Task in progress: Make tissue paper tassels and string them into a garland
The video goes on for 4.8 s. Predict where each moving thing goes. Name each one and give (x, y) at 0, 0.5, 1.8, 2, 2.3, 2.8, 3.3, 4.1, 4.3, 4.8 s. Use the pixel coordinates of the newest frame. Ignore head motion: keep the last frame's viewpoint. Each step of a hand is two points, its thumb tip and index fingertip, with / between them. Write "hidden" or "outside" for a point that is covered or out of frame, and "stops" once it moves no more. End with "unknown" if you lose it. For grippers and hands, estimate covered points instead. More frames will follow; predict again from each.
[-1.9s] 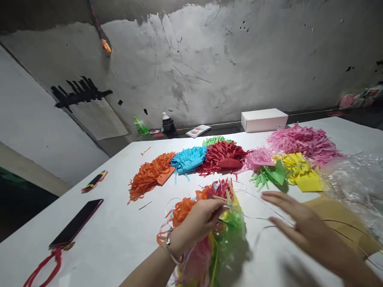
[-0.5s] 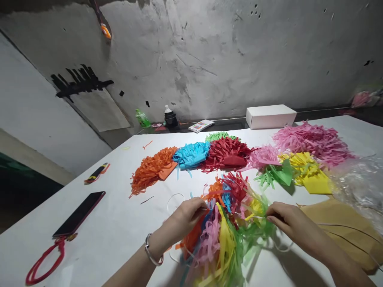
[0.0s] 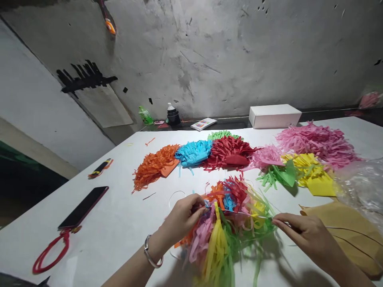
multicolored tassel garland with white string: (224, 222) (231, 219) (234, 225) (230, 227) (202, 208) (202, 216) (220, 233) (220, 237) (222, 242) (234, 246)
left hand: (204, 207)/(204, 211) (217, 193)/(213, 204) (251, 233)/(254, 236) (236, 216)/(241, 220) (194, 180)/(195, 182) (215, 193)/(214, 200) (226, 214)/(232, 211) (233, 223)/(240, 216) (235, 233)/(247, 222) (238, 248)/(236, 196)
right hand: (275, 223)/(273, 227) (266, 196)/(267, 206) (279, 250)/(282, 275) unknown

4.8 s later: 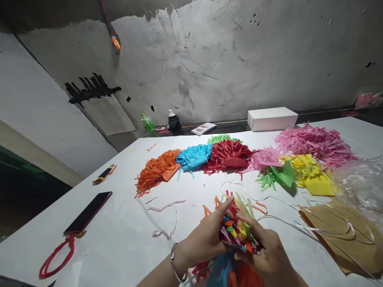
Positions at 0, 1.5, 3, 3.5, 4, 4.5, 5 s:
multicolored tassel garland with white string: (232, 243) (243, 248) (247, 253) (206, 211) (210, 206) (214, 204) (223, 206)
left hand: (237, 246)/(234, 196) outside/(233, 204) (256, 262)/(257, 240) (213, 204)/(214, 198) (212, 201)/(220, 190) (215, 208)/(221, 201) (227, 207)/(234, 202)
right hand: (235, 251)/(234, 221) (243, 247)/(246, 259) (238, 243)/(237, 223) (271, 225)/(265, 229) (246, 213)/(245, 220) (240, 213)/(242, 221) (247, 214)/(247, 223)

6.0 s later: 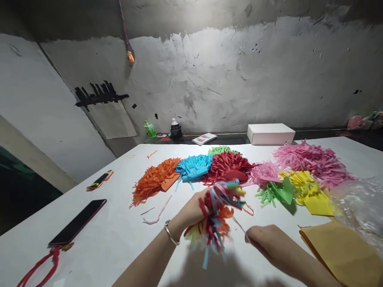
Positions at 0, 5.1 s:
multicolored tassel garland with white string: (217, 214) (286, 240)
left hand: (219, 220)/(227, 211) outside

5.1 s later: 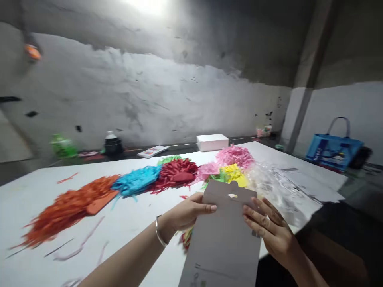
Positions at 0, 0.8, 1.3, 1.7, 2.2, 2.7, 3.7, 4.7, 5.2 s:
flat white packaging box with hang tab: (224, 238) (182, 241) (180, 242) (181, 243) (172, 236) (154, 250) (169, 247) hidden hidden
left hand: (219, 208)/(226, 201) (178, 219)/(186, 218) (174, 226)/(189, 224) (176, 227)/(187, 225) (163, 196)/(167, 187) (148, 211)/(167, 211) (162, 228)/(169, 234) unknown

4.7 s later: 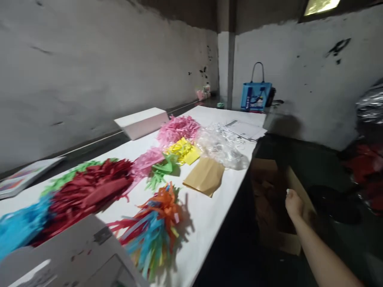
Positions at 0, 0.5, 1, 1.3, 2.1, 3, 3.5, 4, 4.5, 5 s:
right hand: (283, 185)/(288, 183) (254, 200)/(252, 194) outside outside outside outside outside outside outside outside

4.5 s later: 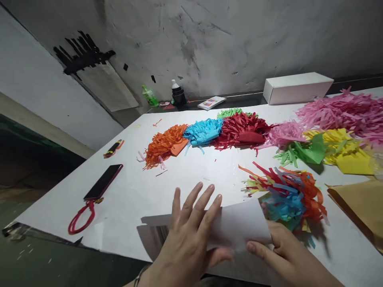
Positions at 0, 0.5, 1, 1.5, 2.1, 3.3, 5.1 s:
flat white packaging box with hang tab: (215, 231) (220, 260) outside outside outside (231, 244) (268, 250)
left hand: (233, 246)/(223, 199) (222, 266)/(226, 230) unknown
right hand: (247, 246)/(237, 236) outside/(232, 281) unknown

